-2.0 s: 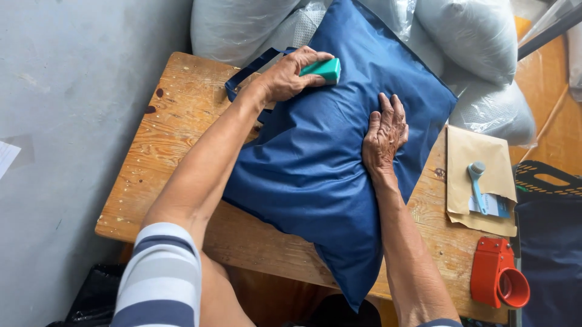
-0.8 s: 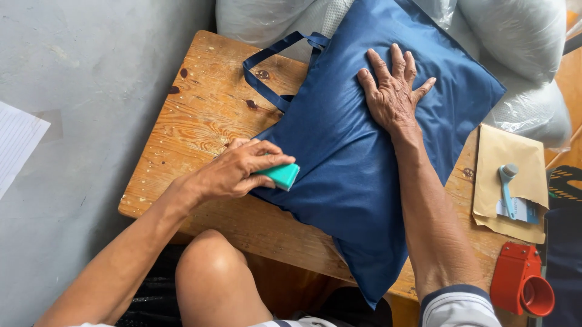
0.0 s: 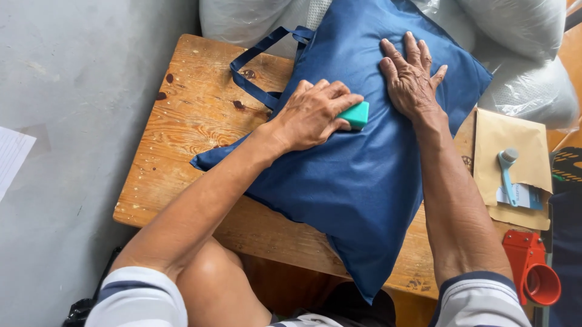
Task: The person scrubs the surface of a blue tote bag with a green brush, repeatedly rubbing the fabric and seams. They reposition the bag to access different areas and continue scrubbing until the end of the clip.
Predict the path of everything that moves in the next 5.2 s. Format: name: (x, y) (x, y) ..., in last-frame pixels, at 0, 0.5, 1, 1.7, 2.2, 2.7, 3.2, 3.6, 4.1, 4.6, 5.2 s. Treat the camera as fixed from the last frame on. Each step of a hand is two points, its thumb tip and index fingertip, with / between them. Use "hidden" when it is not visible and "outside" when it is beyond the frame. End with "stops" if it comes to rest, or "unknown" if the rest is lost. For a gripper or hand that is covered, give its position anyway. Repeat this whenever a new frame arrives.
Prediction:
blue tote bag: (356, 141) (354, 136) (354, 135) (358, 129) (356, 125) (379, 135) (364, 132) (365, 139) (372, 139) (370, 134) (368, 134)
green scrub brush: (351, 114) (314, 214) (382, 123) (398, 150) (387, 217) (365, 220) (382, 157) (361, 253) (448, 151) (424, 207) (402, 194)
left hand: (350, 125)/(362, 97) (302, 204)/(324, 199) (383, 137)/(379, 116) (388, 169)/(400, 138) (378, 231)/(389, 208) (414, 140)/(412, 134) (395, 119)/(407, 98) (400, 125)/(410, 102) (439, 132)/(429, 86) (430, 137)/(427, 89) (431, 142)/(433, 93)
right hand: (384, 60)/(382, 43) (384, 60)/(382, 42) (392, 60)/(388, 42) (391, 62)/(388, 43) (399, 72)/(404, 50) (365, 237)/(383, 211) (385, 169)/(389, 146) (378, 258)/(361, 250) (440, 167)/(464, 140) (420, 215)/(459, 185) (389, 197)/(414, 177)

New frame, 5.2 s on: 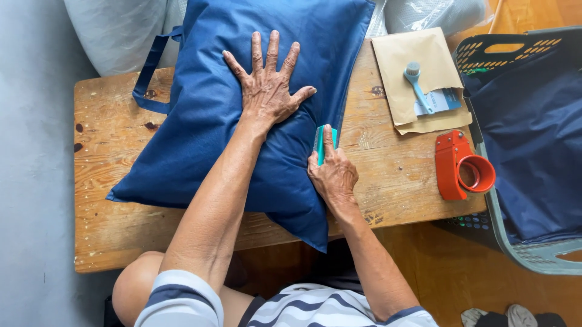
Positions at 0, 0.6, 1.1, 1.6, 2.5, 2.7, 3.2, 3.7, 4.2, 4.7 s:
blue tote bag: (259, 104) (260, 108) (254, 111) (253, 114) (250, 119) (251, 120) (250, 119) (250, 112) (247, 92) (244, 105)
green scrub brush: (325, 145) (296, 172) (317, 178) (344, 170) (301, 228) (311, 244) (314, 192) (304, 205) (324, 140) (324, 203)
left hand: (316, 88)/(297, 42) (291, 154)/(280, 112) (297, 161)/(288, 117) (294, 160)/(285, 117) (299, 160)/(286, 117) (298, 160)/(284, 117) (298, 161)/(285, 118) (246, 165)/(189, 100) (272, 123)/(201, 84) (264, 151)/(216, 96)
right hand: (314, 153)/(329, 125) (287, 177)/(306, 137) (306, 188)/(315, 156) (338, 173)/(355, 140) (316, 229)/(296, 217) (329, 246)/(307, 233) (306, 203)/(324, 198) (304, 207)/(302, 204) (322, 142)/(327, 142) (326, 216)/(332, 195)

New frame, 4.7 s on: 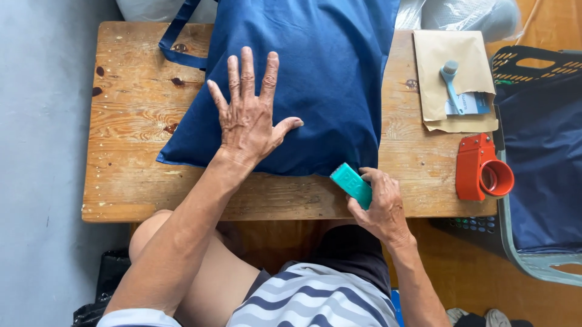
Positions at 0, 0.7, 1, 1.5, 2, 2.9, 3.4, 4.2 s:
blue tote bag: (293, 73) (301, 90) (299, 84) (301, 84) (299, 89) (294, 87) (299, 92) (298, 86)
green scrub brush: (353, 184) (343, 137) (320, 151) (319, 191) (336, 158) (345, 185) (420, 154) (390, 168)
left hand: (304, 123)/(272, 56) (312, 76)/(307, 31) (335, 118)/(337, 71) (333, 121)/(337, 75) (333, 121)/(339, 79) (331, 122)/(337, 80) (339, 127)/(341, 106) (340, 165)/(342, 171)
right hand: (352, 198)/(363, 177) (345, 146)/(354, 127) (326, 158)/(328, 142) (327, 205)/(325, 186) (348, 163)/(339, 147) (362, 194)/(341, 174) (428, 156)/(414, 145) (361, 176)/(372, 168)

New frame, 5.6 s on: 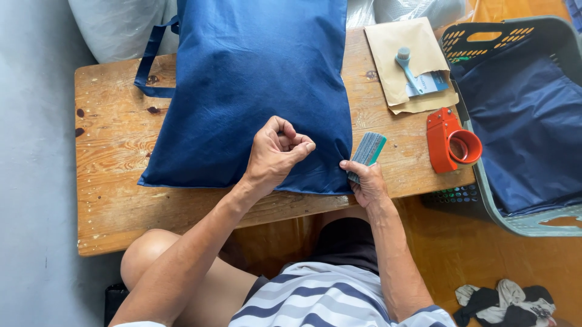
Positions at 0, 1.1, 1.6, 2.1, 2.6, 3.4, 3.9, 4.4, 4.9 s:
blue tote bag: (259, 91) (259, 93) (256, 91) (251, 88) (248, 89) (263, 75) (267, 81) (267, 85) (262, 86)
green scrub brush: (366, 156) (386, 158) (235, 123) (238, 176) (247, 212) (316, 114) (285, 157) (284, 192) (273, 123)
left hand: (310, 145)/(295, 134) (278, 240)/(279, 249) (287, 266)/(283, 245) (278, 246)/(281, 242) (283, 257)/(276, 250) (254, 131)/(216, 120) (264, 101)/(268, 76) (272, 103)/(275, 74) (267, 82)/(279, 83)
right hand: (339, 164)/(348, 156) (354, 155)/(377, 150) (232, 135)/(237, 113) (235, 186)/(235, 171) (246, 226)/(237, 195) (309, 125)/(320, 98) (287, 169)/(287, 146) (284, 197)/(286, 184) (271, 133)/(275, 113)

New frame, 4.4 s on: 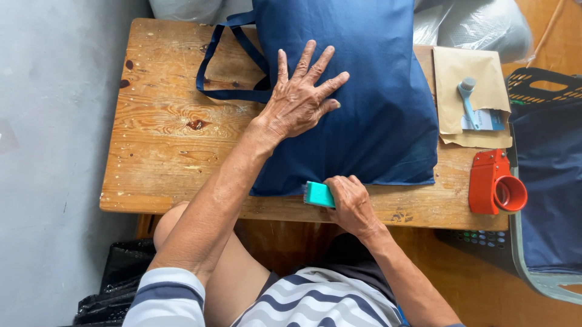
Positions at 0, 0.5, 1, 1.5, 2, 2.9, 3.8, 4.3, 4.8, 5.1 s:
green scrub brush: (322, 194) (338, 125) (276, 159) (255, 218) (271, 147) (304, 146) (336, 136) (340, 217) (356, 164) (365, 221)
left hand: (336, 103)/(349, 74) (352, 82)/(350, 84) (339, 82)/(338, 99) (340, 79)/(342, 98) (334, 75)/(334, 98) (339, 88)/(330, 111) (339, 101)/(339, 101) (330, 124)/(341, 99) (326, 127)/(341, 98) (325, 125)/(341, 97)
right hand: (319, 199)/(327, 187) (330, 133)/(346, 115) (269, 166)/(270, 155) (249, 225)/(242, 214) (268, 152)/(266, 151) (304, 154)/(305, 143) (337, 145)/(338, 132) (339, 226)/(327, 207) (357, 174)/(351, 155) (371, 228)/(357, 211)

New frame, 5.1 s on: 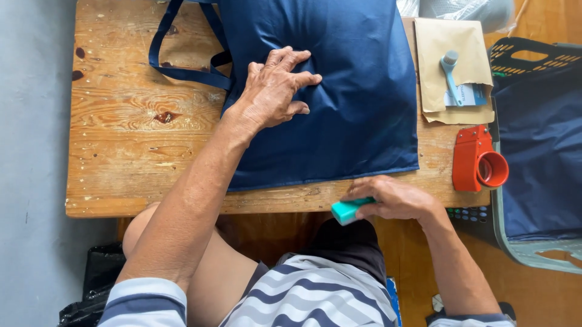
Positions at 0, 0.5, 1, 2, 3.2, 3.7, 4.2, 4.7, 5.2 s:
blue tote bag: (318, 71) (321, 70) (317, 57) (290, 66) (281, 62) (282, 69) (281, 61) (279, 68) (277, 72)
green scrub brush: (351, 210) (356, 193) (358, 118) (322, 85) (328, 201) (201, 107) (295, 168) (265, 132) (289, 133)
left hand: (304, 112)/(319, 81) (306, 113)/(321, 79) (247, 86)/(234, 92) (169, 49)/(148, 61) (149, 46)/(160, 56) (180, 62)/(181, 80) (180, 61)/(179, 79) (175, 43)/(142, 66) (288, 81)/(262, 16)
right hand: (357, 217)/(342, 199) (354, 206)/(349, 183) (355, 117)/(368, 103) (321, 100)/(324, 67) (341, 206)/(328, 195) (198, 100)/(198, 100) (296, 176)/(295, 159) (270, 142)/(262, 113) (298, 133)/(284, 124)

